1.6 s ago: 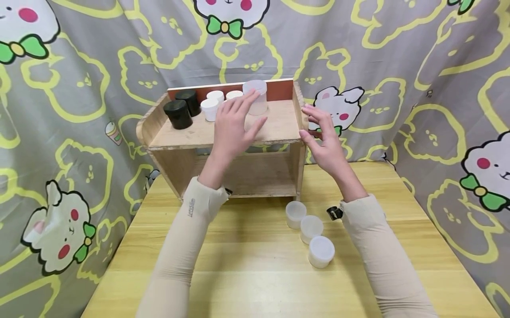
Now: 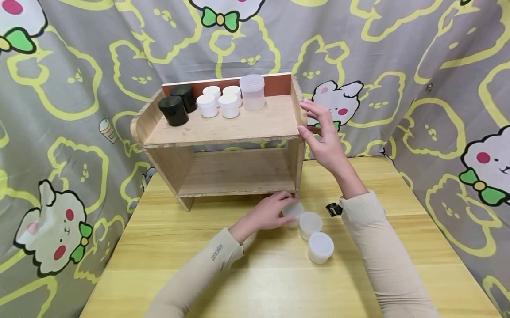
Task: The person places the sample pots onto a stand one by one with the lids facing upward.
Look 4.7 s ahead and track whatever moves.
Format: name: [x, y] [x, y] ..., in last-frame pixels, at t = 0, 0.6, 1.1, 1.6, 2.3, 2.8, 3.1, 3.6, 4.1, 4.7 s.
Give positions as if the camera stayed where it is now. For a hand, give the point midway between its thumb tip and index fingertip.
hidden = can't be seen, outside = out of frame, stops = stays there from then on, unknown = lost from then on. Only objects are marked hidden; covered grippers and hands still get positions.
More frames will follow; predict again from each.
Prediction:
translucent plastic sample pot: [293, 214] [291, 215] [290, 212] [288, 202] [281, 177] [274, 151] [267, 133] [252, 103] stops
left hand: [299, 211] [298, 212] [296, 209] [294, 199] [287, 172] [279, 144] [271, 125] [256, 94] [256, 87] [253, 89]

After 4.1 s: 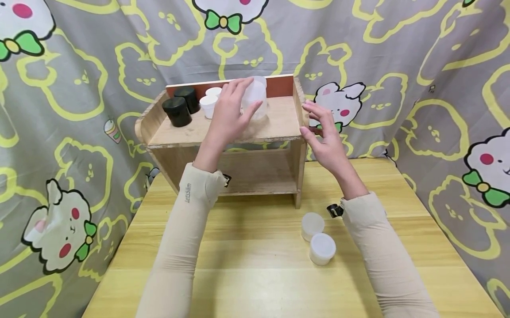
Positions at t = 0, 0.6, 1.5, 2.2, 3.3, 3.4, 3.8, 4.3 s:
left hand: [258, 89] [255, 91] [255, 93] [251, 91] [303, 202] [306, 211] [316, 225] [317, 225]

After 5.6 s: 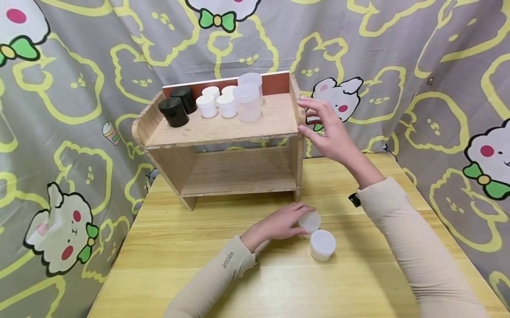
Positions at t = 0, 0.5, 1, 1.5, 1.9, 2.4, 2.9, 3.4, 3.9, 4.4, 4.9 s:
translucent plastic sample pot: [309, 223] [308, 223] [307, 222] [300, 204] [293, 185] [283, 154] [280, 124] [278, 93] [278, 82] stops
left hand: [314, 223] [313, 222] [311, 221] [304, 203] [297, 182] [286, 150] [283, 116] [282, 85] [281, 72] [280, 70] [281, 75]

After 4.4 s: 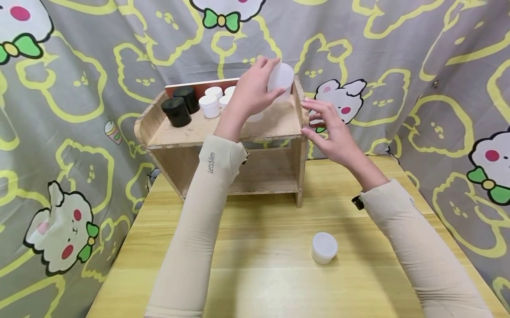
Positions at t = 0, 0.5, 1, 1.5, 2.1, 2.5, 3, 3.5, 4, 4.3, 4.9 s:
left hand: [284, 71] [285, 76] [284, 79] [284, 78] [281, 80] [282, 78] [284, 87] [310, 179] [328, 245] [331, 252] [332, 250]

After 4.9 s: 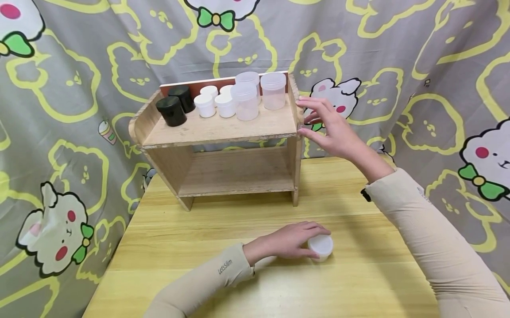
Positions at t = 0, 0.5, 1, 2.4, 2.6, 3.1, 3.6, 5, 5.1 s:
translucent plastic sample pot: [320, 246] [318, 242] [310, 218] [269, 122] [267, 112] [270, 93] [278, 96] [279, 102] [279, 102]
left hand: [328, 248] [326, 243] [317, 219] [275, 115] [273, 104] [277, 83] [285, 84] [284, 89] [284, 89]

